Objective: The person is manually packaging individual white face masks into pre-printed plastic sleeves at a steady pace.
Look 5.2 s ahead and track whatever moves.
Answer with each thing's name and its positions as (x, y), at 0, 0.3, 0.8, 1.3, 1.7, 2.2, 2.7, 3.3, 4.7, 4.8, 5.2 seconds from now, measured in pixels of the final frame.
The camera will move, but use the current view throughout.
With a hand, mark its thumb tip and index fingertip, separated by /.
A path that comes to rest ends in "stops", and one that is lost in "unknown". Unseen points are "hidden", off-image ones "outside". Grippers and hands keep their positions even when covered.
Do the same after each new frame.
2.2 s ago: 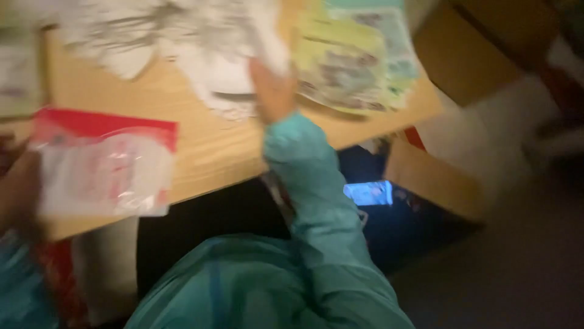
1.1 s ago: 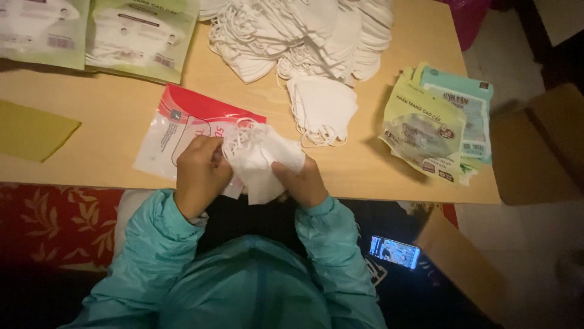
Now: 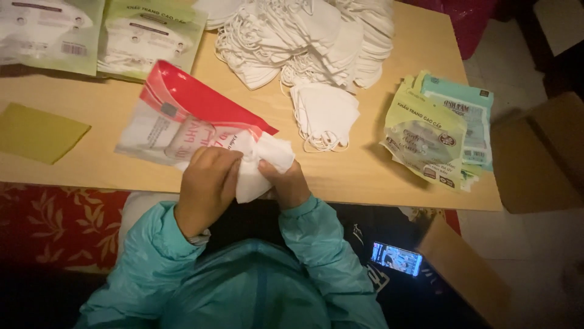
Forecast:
red and white plastic mask pouch: (192, 123) (189, 119) (196, 91) (202, 96) (196, 100) (190, 118) (206, 117) (215, 117) (233, 127) (229, 129) (242, 138)
small bundle of white face masks: (259, 164) (250, 167) (246, 167) (248, 167) (245, 166) (230, 174) (230, 157) (230, 146) (233, 129) (231, 129) (244, 139)
left hand: (237, 161)/(242, 155) (235, 160)/(240, 158) (194, 166)/(171, 153) (199, 166)/(204, 183) (217, 181)/(210, 159) (217, 169)/(203, 135) (245, 169)/(231, 152) (244, 179)/(234, 165) (225, 164)/(215, 158) (219, 169)/(211, 167) (247, 176)/(239, 177)
right hand: (252, 157)/(263, 148) (243, 164)/(250, 159) (251, 158)/(261, 131) (254, 156)/(257, 130) (231, 159)/(250, 145) (231, 174)/(244, 172) (243, 177)/(250, 165) (244, 164)/(255, 164) (252, 174)/(270, 169) (245, 184)/(269, 151) (273, 165)/(282, 166)

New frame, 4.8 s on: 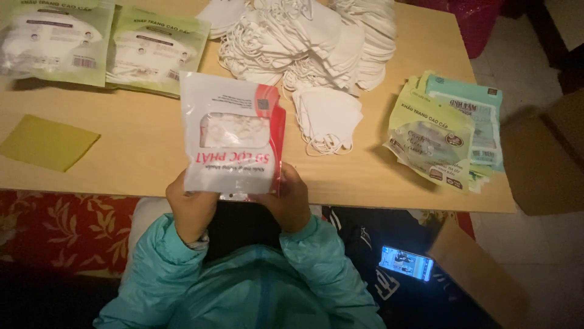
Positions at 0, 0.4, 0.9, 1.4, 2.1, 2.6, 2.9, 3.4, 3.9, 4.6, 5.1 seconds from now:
red and white plastic mask pouch: (232, 137) (246, 145) (230, 162) (227, 174) (238, 183) (83, 116) (202, 188) (163, 175) (14, 157) (53, 125) (53, 125)
small bundle of white face masks: (234, 137) (248, 146) (226, 165) (221, 178) (230, 186) hidden hidden hidden hidden hidden hidden
left hand: (223, 176)/(215, 174) (250, 183)/(242, 184) (252, 184)/(230, 146) (247, 190)/(237, 153) (235, 197)/(237, 172) (117, 161)/(95, 129) (197, 196)/(183, 179) (136, 180)/(129, 159) outside outside (287, 90)/(286, 87)
right hand: (248, 191)/(271, 158) (277, 171)/(286, 172) (264, 186)/(274, 152) (257, 174)/(261, 171) (280, 156)/(276, 157) (274, 164)/(269, 167) (234, 184)/(225, 160) (246, 180)/(248, 157) (259, 177)/(256, 165) (260, 175)/(255, 169) (330, 117)/(349, 100)

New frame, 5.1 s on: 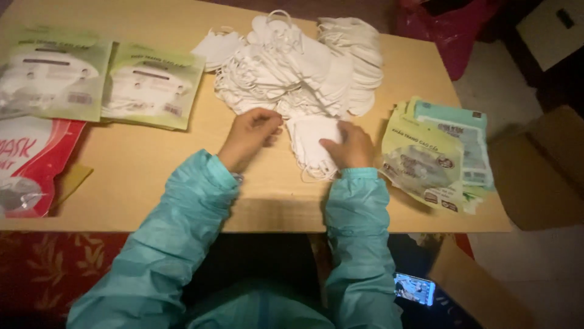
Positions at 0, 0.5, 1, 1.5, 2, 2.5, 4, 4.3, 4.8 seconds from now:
stack of white face masks: (315, 143) (315, 143) (315, 143) (285, 142) (284, 134) (280, 133) (266, 121) (261, 121) (259, 118)
white folded face mask: hidden hidden hidden hidden hidden hidden (314, 140) (314, 140) (322, 116)
left hand: (280, 119)/(279, 116) (273, 122)/(275, 123) (276, 126)/(277, 126) (276, 122)/(276, 125) (260, 105)/(272, 113) (259, 102)/(272, 109) (246, 108)/(247, 89) (240, 113)/(254, 105) (234, 107)/(245, 99)
right hand: (323, 143)/(340, 125) (332, 131)/(336, 126) (328, 138)/(338, 134) (305, 130)/(311, 123) (310, 133)/(313, 127) (308, 127)/(310, 123) (334, 126)/(349, 116) (339, 132)/(346, 125) (357, 118)/(356, 113)

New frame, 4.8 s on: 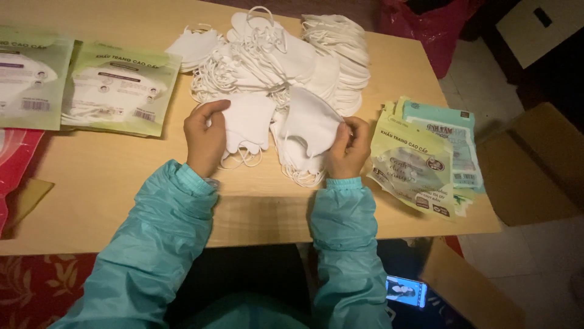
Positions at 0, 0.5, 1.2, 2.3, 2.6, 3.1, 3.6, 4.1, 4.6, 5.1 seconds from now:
stack of white face masks: (245, 125) (260, 135) (242, 124) (247, 117) (256, 127) (255, 129) (249, 126) (260, 143) (248, 127) (248, 130)
white folded face mask: (311, 122) (262, 132) (243, 118) hidden hidden hidden hidden hidden hidden hidden
white folded face mask: hidden hidden hidden (317, 145) (317, 145) (317, 145) (319, 145) (285, 141) (261, 122) hidden
white folded face mask: hidden hidden hidden hidden hidden hidden hidden hidden (299, 153) (307, 142)
left hand: (218, 114)/(229, 104) (245, 117)/(247, 113) (219, 115)/(227, 105) (225, 110)/(236, 106) (233, 122)/(246, 113) (233, 126)/(245, 116) (225, 124)/(237, 113) (252, 129)/(247, 127) (230, 118)/(232, 99) (230, 119)/(237, 112)
right hand: (347, 123)/(346, 118) (326, 126)/(330, 121) (344, 123)/(351, 120) (318, 127)/(324, 116) (314, 137)/(320, 136) (314, 139)/(317, 134) (333, 129)/(332, 128) (306, 129)/(308, 128) (318, 139)/(331, 128) (328, 135)/(331, 134)

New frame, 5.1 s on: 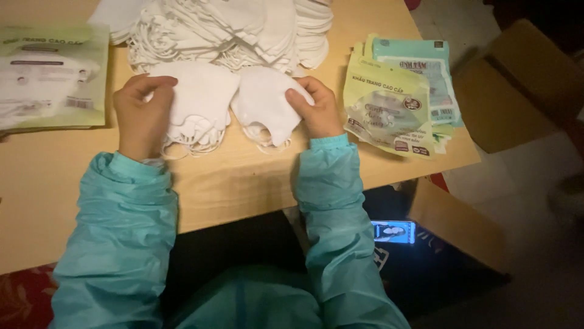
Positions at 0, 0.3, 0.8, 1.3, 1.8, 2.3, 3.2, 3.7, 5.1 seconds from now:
stack of white face masks: (196, 101) (214, 114) (203, 103) (201, 101) (216, 111) (204, 101) (216, 108) (213, 106) (180, 87)
white folded face mask: (266, 102) (226, 106) (204, 93) hidden hidden hidden hidden hidden hidden
white folded face mask: hidden hidden (265, 110) (279, 86) (220, 102) (205, 95) hidden hidden hidden
left hand: (169, 91)/(175, 80) (205, 97)/(200, 92) (162, 91)/(163, 88) (164, 92)/(181, 80) (190, 89)/(191, 88) (175, 83)/(176, 82) (190, 89)/(192, 88) (185, 86)/(186, 86) (145, 75)/(141, 69)
right hand: (288, 90)/(292, 89) (247, 97)/(248, 95) (283, 100)/(293, 95) (321, 72)/(318, 67) (284, 81)/(292, 70) (307, 75)/(306, 70) (283, 92)/(306, 71) (309, 72)/(312, 67) (222, 107)/(258, 74)

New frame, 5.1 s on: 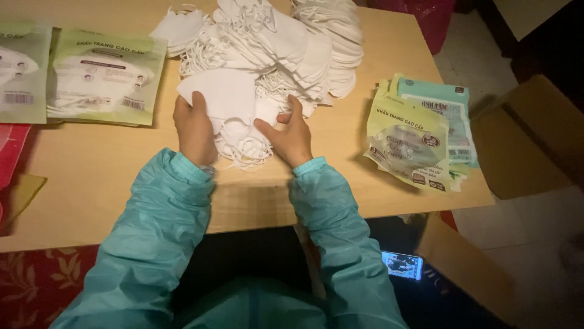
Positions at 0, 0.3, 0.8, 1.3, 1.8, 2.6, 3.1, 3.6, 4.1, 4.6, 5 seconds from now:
stack of white face masks: (224, 101) (229, 103) (223, 97) (227, 106) (244, 115) (240, 113) (226, 102) (225, 103) (232, 109) (220, 97) (223, 100)
white folded face mask: hidden hidden (277, 124) (304, 94) (252, 113) hidden hidden hidden hidden hidden hidden
left hand: (198, 88)/(193, 81) (208, 92)/(207, 88) (194, 90)/(174, 68) (211, 90)/(217, 85) (226, 100)/(199, 68) (236, 100)/(235, 89) (197, 84)/(195, 72) (196, 87)/(200, 76) (223, 91)/(221, 81) (194, 90)/(197, 77) (198, 90)/(203, 79)
right hand: (257, 122)/(291, 97) (269, 127)/(293, 98) (304, 110)/(304, 108) (332, 103)/(328, 104) (285, 112)/(301, 98) (313, 102)/(317, 102) (274, 127)/(290, 112) (279, 124)/(290, 112) (306, 101)/(312, 96) (277, 129)/(292, 112) (280, 125)/(298, 107)

